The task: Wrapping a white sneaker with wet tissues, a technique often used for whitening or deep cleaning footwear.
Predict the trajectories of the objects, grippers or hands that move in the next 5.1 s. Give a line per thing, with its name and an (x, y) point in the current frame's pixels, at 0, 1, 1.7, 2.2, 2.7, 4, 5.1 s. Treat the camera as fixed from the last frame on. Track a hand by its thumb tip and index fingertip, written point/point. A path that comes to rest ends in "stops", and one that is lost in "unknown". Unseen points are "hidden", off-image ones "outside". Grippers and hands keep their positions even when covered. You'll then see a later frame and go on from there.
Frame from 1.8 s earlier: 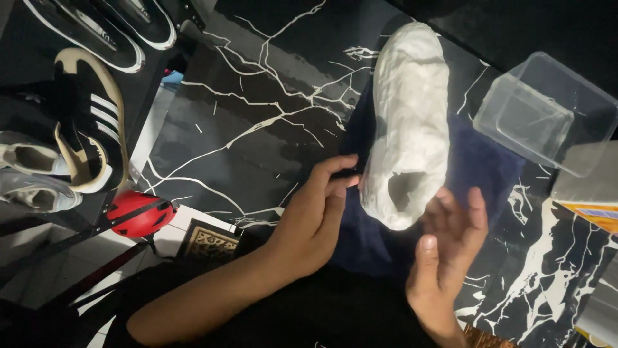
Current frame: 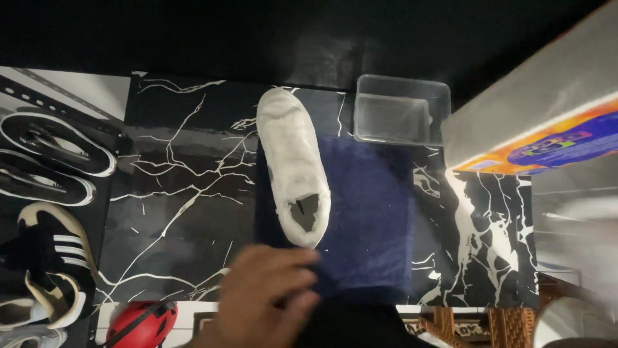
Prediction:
white tissue sheet: hidden (374, 236) (383, 243) (389, 250) (381, 252) (259, 321) (255, 266)
left hand: (314, 294)/(308, 275) (329, 247)/(340, 237) (352, 267)/(350, 235) (336, 250)/(339, 247) (320, 239)/(329, 239) (223, 308)/(230, 298) (238, 259)/(242, 245)
right hand: (559, 285)/(514, 257) (430, 254)/(439, 219) (450, 264)/(460, 252) (476, 247)/(483, 244) (413, 260)/(410, 242) (305, 347)/(294, 285) (274, 290)/(274, 257)

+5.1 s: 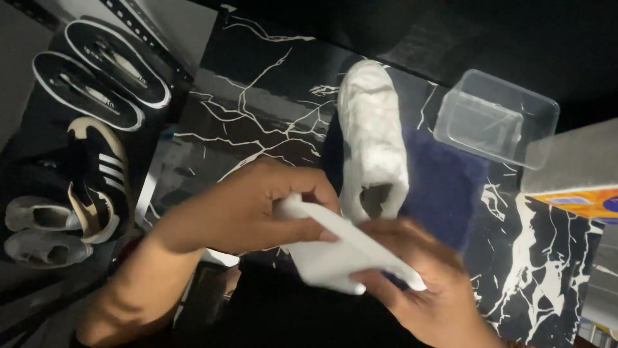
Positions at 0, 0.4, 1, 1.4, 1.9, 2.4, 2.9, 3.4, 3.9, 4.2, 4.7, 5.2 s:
white tissue sheet: (343, 249) (326, 225) (306, 202) (286, 179) (282, 184) (287, 188) (289, 186) (299, 192) (304, 188) (306, 188) (312, 187) (318, 206)
left hand: (330, 238)/(334, 224) (306, 198)/(315, 187) (298, 159)/(303, 150) (280, 153)/(280, 148) (274, 158)/(274, 152) (283, 169)/(284, 161) (283, 168)/(286, 159) (292, 172)/(294, 164) (298, 171)/(300, 163) (300, 172)/(302, 164) (307, 172)/(312, 164) (334, 210)/(343, 198)
right hand: (356, 278)/(361, 245) (345, 263)/(346, 255) (333, 288)/(340, 252) (416, 254)/(417, 236) (440, 228)/(433, 217) (440, 208)/(439, 189) (437, 217)/(435, 197) (438, 219)/(434, 198) (444, 222)/(439, 199) (445, 223)/(441, 200) (444, 225)/(443, 201) (436, 240)/(428, 233)

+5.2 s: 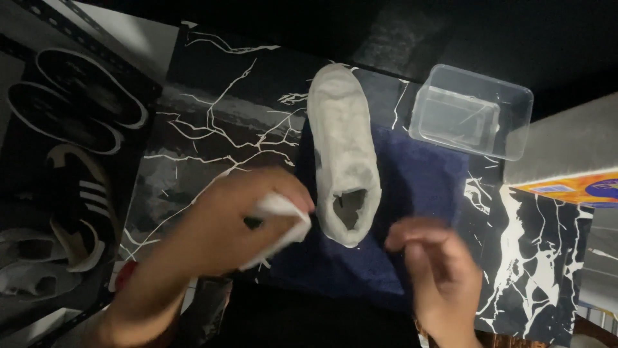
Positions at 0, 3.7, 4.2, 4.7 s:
white tissue sheet: (283, 222) hidden hidden (329, 227)

